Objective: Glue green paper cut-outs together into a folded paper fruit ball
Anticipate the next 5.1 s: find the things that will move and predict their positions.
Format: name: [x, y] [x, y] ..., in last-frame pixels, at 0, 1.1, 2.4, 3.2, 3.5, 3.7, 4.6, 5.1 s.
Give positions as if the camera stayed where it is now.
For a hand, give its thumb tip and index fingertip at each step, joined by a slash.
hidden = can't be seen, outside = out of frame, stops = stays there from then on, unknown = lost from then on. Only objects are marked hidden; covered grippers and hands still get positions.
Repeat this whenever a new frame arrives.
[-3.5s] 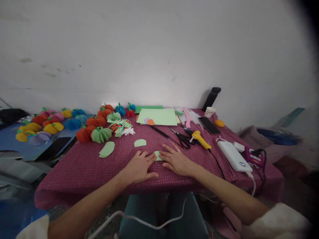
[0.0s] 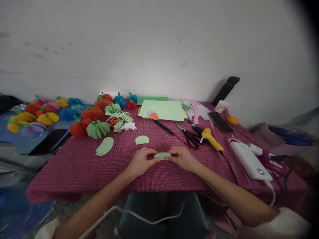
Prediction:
stack of folded light green paper cut-outs: [162, 156] [160, 142] [161, 143] [161, 147] [162, 150] [161, 152] [160, 147] [158, 149]
left hand: [159, 158]/[159, 157] [157, 147]/[155, 148] [158, 145]/[157, 143] [160, 147]/[162, 150] [161, 148]/[159, 154] [161, 147]/[160, 154] [161, 152]/[160, 155] [162, 154]/[161, 160]
right hand: [165, 158]/[166, 160] [167, 145]/[162, 140] [169, 147]/[162, 140] [163, 147]/[162, 149] [164, 147]/[163, 151] [163, 149]/[162, 152] [163, 152]/[165, 157] [162, 153]/[163, 158]

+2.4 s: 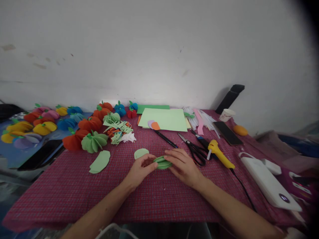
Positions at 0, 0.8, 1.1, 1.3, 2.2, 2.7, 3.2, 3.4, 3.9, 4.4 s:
stack of folded light green paper cut-outs: [162, 163] [163, 167] [164, 170] [162, 173] [162, 164] [163, 165] [162, 164] [162, 167] [163, 164] [163, 174]
left hand: [158, 164]/[157, 160] [162, 165]/[163, 168] [163, 167]/[160, 173] [162, 166]/[161, 173] [162, 171]/[161, 174] [163, 175]/[162, 182] [162, 174]/[162, 181] [162, 176]/[162, 179] [161, 170]/[160, 175] [161, 169]/[159, 176]
right hand: [171, 165]/[164, 158] [165, 165]/[163, 167] [165, 166]/[165, 170] [165, 168]/[164, 171] [164, 172]/[167, 178] [163, 174]/[165, 178] [163, 172]/[166, 178] [162, 176]/[165, 181] [165, 172]/[168, 178] [166, 172]/[168, 177]

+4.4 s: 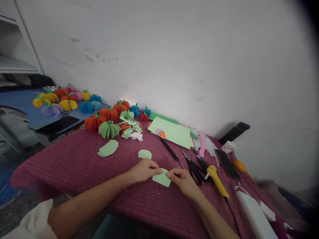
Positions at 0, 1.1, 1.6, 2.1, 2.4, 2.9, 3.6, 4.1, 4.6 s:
single folded light green paper cut-out: [145, 154] [146, 154] [156, 150] [163, 163] [163, 169] [164, 165] [170, 167] stops
left hand: [163, 171]/[158, 177] [145, 158]/[143, 157] [151, 152]/[152, 156] [152, 156]/[156, 165] [159, 166]/[158, 170] [165, 165]/[163, 167] [164, 214]/[166, 182] [163, 217]/[167, 185] [172, 231]/[171, 192]
right hand: [167, 175]/[166, 181] [172, 183]/[169, 180] [165, 161]/[163, 155] [172, 166]/[163, 165] [169, 169]/[163, 165] [169, 164]/[168, 162] [166, 206]/[164, 181] [186, 198]/[182, 180] [215, 184]/[217, 173]

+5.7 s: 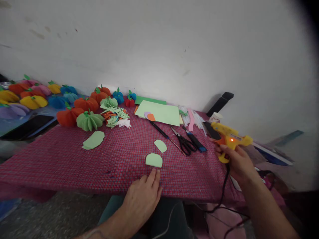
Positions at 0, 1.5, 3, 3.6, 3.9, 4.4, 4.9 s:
yellow hot glue gun: [230, 138] [171, 154] [169, 153] [171, 154] [169, 155] [170, 151] [169, 152]
left hand: [157, 186]/[159, 172] [166, 195]/[160, 170] stops
right hand: [219, 145]/[216, 143] [168, 166]/[164, 162] [165, 163]/[164, 161] [167, 165]/[164, 161] [165, 165]/[163, 161] [166, 161]/[164, 158] [165, 161]/[165, 161]

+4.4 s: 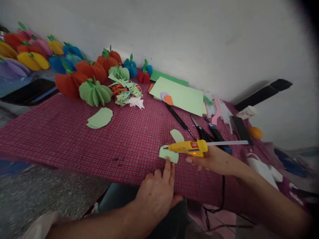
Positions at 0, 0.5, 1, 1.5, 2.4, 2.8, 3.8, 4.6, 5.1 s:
yellow hot glue gun: [193, 148] [191, 148] [196, 148] [193, 147] [196, 147] [201, 150] [209, 162] [208, 158] [204, 151]
right hand: [187, 160]/[182, 153] [185, 159]/[182, 157] [189, 158]/[187, 157] [187, 158]/[183, 153] [191, 157]/[188, 154] [195, 159]/[194, 159] [205, 172]/[204, 171] [204, 168]/[202, 167] [200, 161]/[195, 156]

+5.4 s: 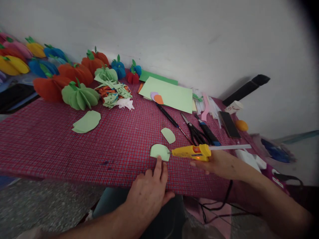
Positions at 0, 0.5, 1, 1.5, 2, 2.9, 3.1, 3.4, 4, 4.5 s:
yellow hot glue gun: [196, 152] [197, 159] [194, 149] [188, 145] [182, 143] [185, 149] [216, 136] [214, 135] [212, 134] [215, 136]
left hand: [168, 191]/[165, 166] [169, 191]/[165, 166] [169, 193]/[165, 166] [169, 192]/[165, 165] [169, 193]/[165, 166] [168, 193]/[165, 166] [167, 191]/[165, 165] [169, 184]/[165, 163] [166, 136]/[165, 129] [166, 138]/[168, 130]
right hand: [193, 162]/[192, 162] [193, 167]/[192, 166] [191, 159]/[188, 156] [184, 154]/[184, 153] [177, 153]/[177, 152] [180, 163]/[176, 158] [205, 149]/[202, 146] unknown

